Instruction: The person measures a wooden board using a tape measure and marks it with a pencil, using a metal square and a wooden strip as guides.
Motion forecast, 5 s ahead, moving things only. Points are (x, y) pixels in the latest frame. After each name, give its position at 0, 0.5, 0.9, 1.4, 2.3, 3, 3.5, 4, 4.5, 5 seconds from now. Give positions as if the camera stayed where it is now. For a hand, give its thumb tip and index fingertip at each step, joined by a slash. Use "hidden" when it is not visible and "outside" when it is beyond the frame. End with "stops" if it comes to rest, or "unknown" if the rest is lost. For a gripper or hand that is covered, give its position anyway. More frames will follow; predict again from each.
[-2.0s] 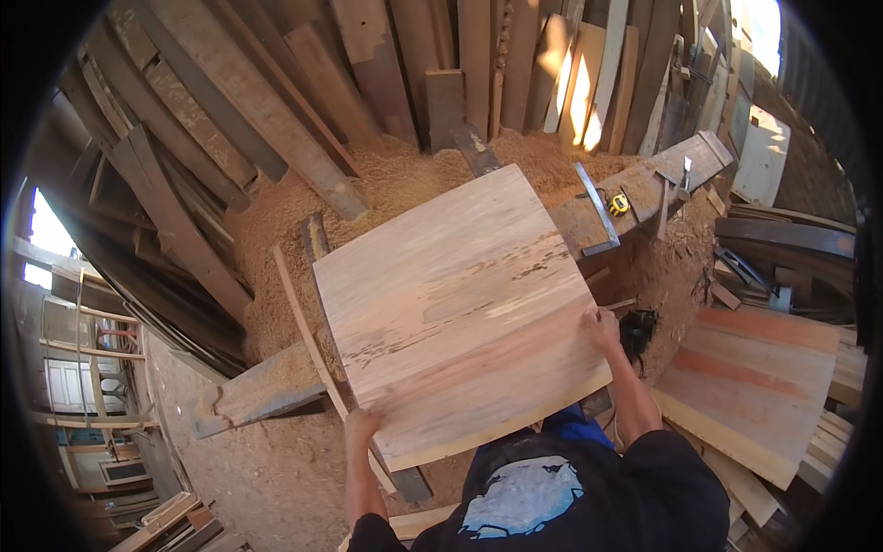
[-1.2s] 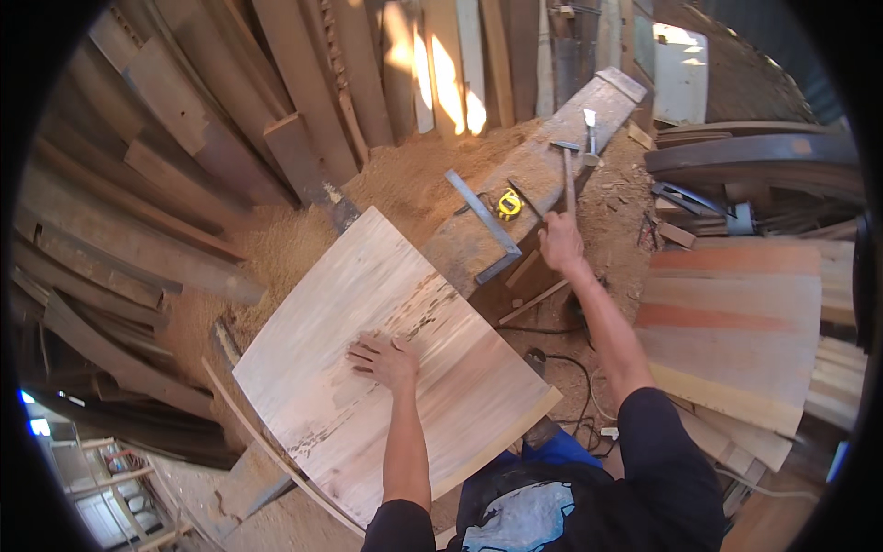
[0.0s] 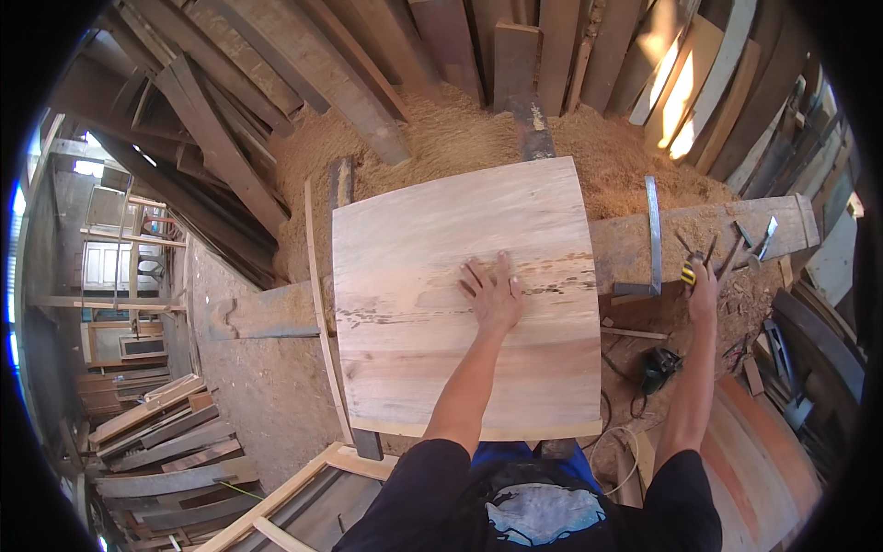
yellow and black tape measure: (690, 273) (548, 393) (530, 393) (550, 350) (558, 192) (561, 166) (591, 162) (584, 171) (598, 166) (576, 165)
black pencil: (684, 244) (549, 371) (592, 345) (567, 349) (572, 217) (575, 192) (604, 176) (617, 176) (580, 204) (612, 189)
left hand: (514, 280)/(498, 253) (554, 384)/(555, 373) (532, 398)/(528, 378) (541, 353)/(543, 338) (342, 236)/(343, 240) (369, 226)/(351, 220) (459, 211)/(457, 185) (457, 213)/(457, 184) (524, 196)/(535, 176) (522, 189)/(535, 173)
right hand: (691, 262)/(693, 260) (536, 404)/(556, 362) (580, 339)/(579, 331) (543, 355)/(550, 335) (566, 206)/(562, 183) (578, 177)/(566, 161) (610, 169)/(599, 159) (601, 177)/(601, 170) (565, 191)/(567, 183) (585, 177)/(586, 176)

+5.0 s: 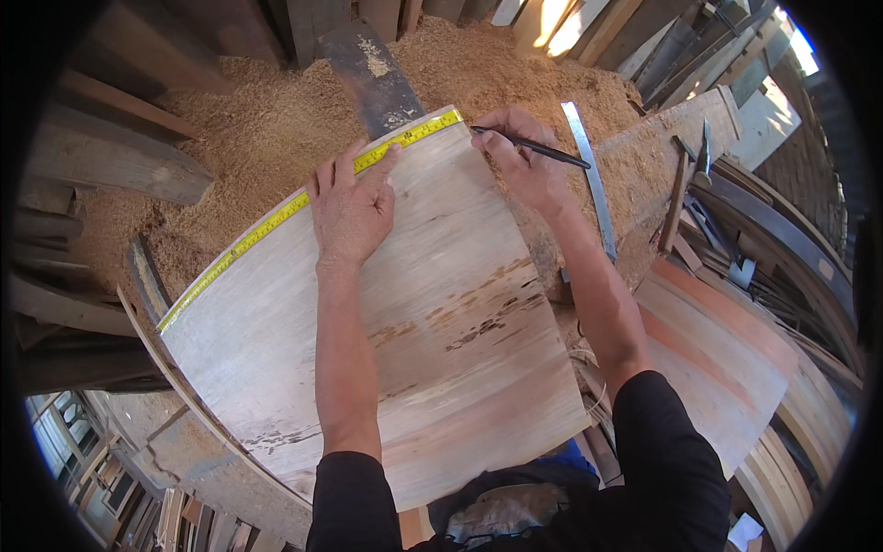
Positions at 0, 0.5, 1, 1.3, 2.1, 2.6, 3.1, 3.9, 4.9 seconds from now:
yellow and black tape measure: (465, 121) (388, 57) (345, 19) (327, 26) (337, 23) (345, 22) (356, 12) (423, 86) (364, 247)
black pencil: (531, 145) (490, 169) (482, 163) (483, 163) (484, 162) (484, 162) (540, 127) hidden (503, 269)
left hand: (382, 183)/(394, 151) (383, 188)/(399, 159) (386, 189)/(403, 158) (391, 194)/(413, 155) (388, 194)/(411, 157) (386, 195)/(409, 156) (388, 192)/(407, 158) (384, 190)/(390, 167) (399, 192)/(393, 183)
right hand: (484, 138)/(484, 133) (445, 161)/(447, 147) (444, 160)/(440, 144) (445, 161)/(440, 143) (447, 159)/(440, 142) (446, 160)/(438, 145) (492, 110)/(492, 84) (478, 156)/(477, 133) (482, 232)/(491, 190)

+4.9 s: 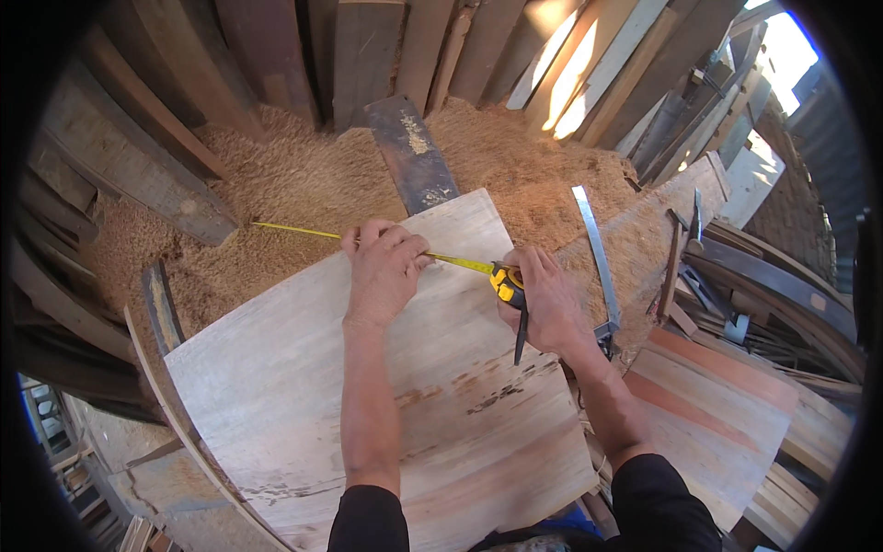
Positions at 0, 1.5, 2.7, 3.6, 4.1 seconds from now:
yellow and black tape measure: (508, 283) (506, 485) stops
black pencil: (521, 335) hidden (481, 382) (438, 419) (455, 299)
metal try square: hidden (600, 280) (449, 284) (460, 279) (458, 257)
left hand: (427, 263)/(423, 254) (445, 368)/(449, 347) (374, 223)/(373, 192) (398, 220)/(407, 205) (422, 252)/(429, 223)
right hand: (503, 302)/(512, 264) (592, 310)/(595, 316) (490, 392)/(494, 377) (460, 427)/(465, 417) (471, 318)/(480, 292)

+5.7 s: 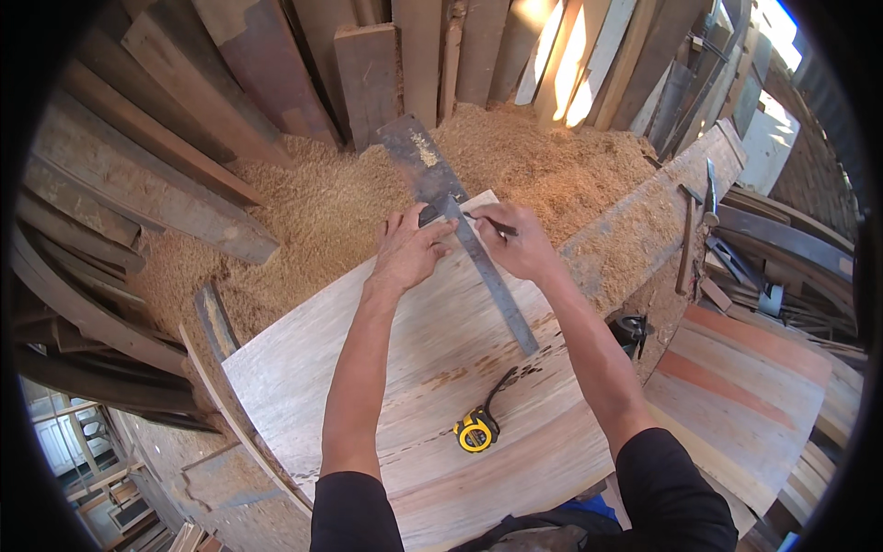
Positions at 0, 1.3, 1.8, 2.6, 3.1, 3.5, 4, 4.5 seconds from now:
yellow and black tape measure: (476, 433) (476, 433) (476, 433) (490, 449) (580, 524) (518, 551) (499, 549) (537, 516)
black pencil: (491, 224) (549, 333) (556, 349) (458, 418) (540, 443) (512, 492) (490, 490) (527, 471)
metal try square: (486, 269) (492, 277) (496, 285) (321, 334) (321, 373) stops
left hand: (448, 252)/(453, 227) (481, 267)/(445, 220) (479, 267)/(443, 219) (316, 361)/(321, 367) (482, 466)/(489, 464) (503, 495)/(507, 490) (402, 522)/(401, 519) (364, 520)/(364, 519)
right hand: (484, 224)/(478, 215) (538, 324)/(531, 316) (543, 343)/(538, 337) (467, 435)/(469, 393) (554, 464)/(526, 454) (513, 517)/(512, 490) (505, 516)/(503, 480) (543, 496)/(545, 462)

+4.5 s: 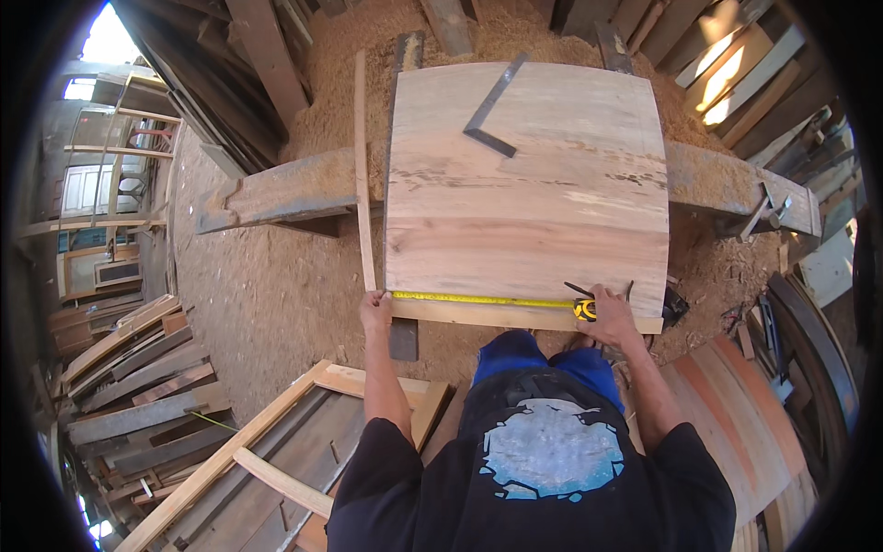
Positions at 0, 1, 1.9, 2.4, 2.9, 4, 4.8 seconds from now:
yellow and black tape measure: (586, 309) (670, 314) (667, 308) (665, 304) hidden (665, 306) (669, 307)
black pencil: (581, 290) (665, 288) (651, 343) (649, 341) (649, 340) (651, 337) (666, 300)
left hand: (387, 293)/(386, 295) (551, 333)/(568, 298) unknown
right hand: (581, 325)/(597, 293) (660, 310)/(663, 298) (639, 328)/(642, 320) (636, 326)/(640, 320) (636, 324)/(640, 320) (638, 323)/(640, 318) (657, 306)/(654, 295)

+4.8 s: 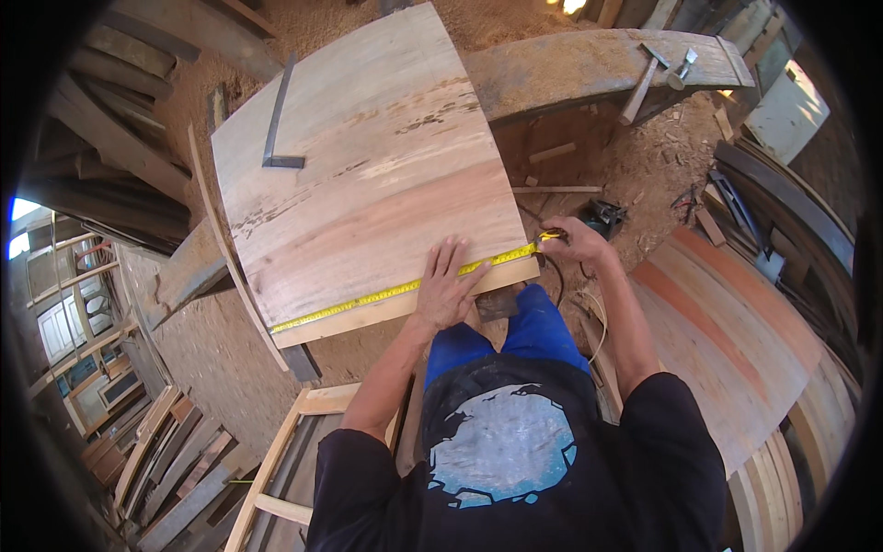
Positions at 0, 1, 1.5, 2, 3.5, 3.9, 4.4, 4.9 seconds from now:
yellow and black tape measure: (549, 239) (352, 247) stops
black pencil: (552, 229) (358, 279) (554, 270) (476, 287) (500, 286) (539, 299) (514, 283) (515, 273)
metal try square: (276, 116) (276, 116) (307, 112) (425, 191) hidden (485, 220) stops
left hand: (470, 299)/(486, 264) (307, 190)/(286, 195) (289, 154)/(272, 161) (429, 269)/(438, 246) unknown
right hand: (538, 241)/(539, 227) (352, 263)/(371, 234) (551, 273)/(549, 266) (454, 280)/(455, 277) (482, 291)/(484, 285) (527, 296)/(528, 295) (508, 281)/(509, 274) (513, 275)/(512, 267)

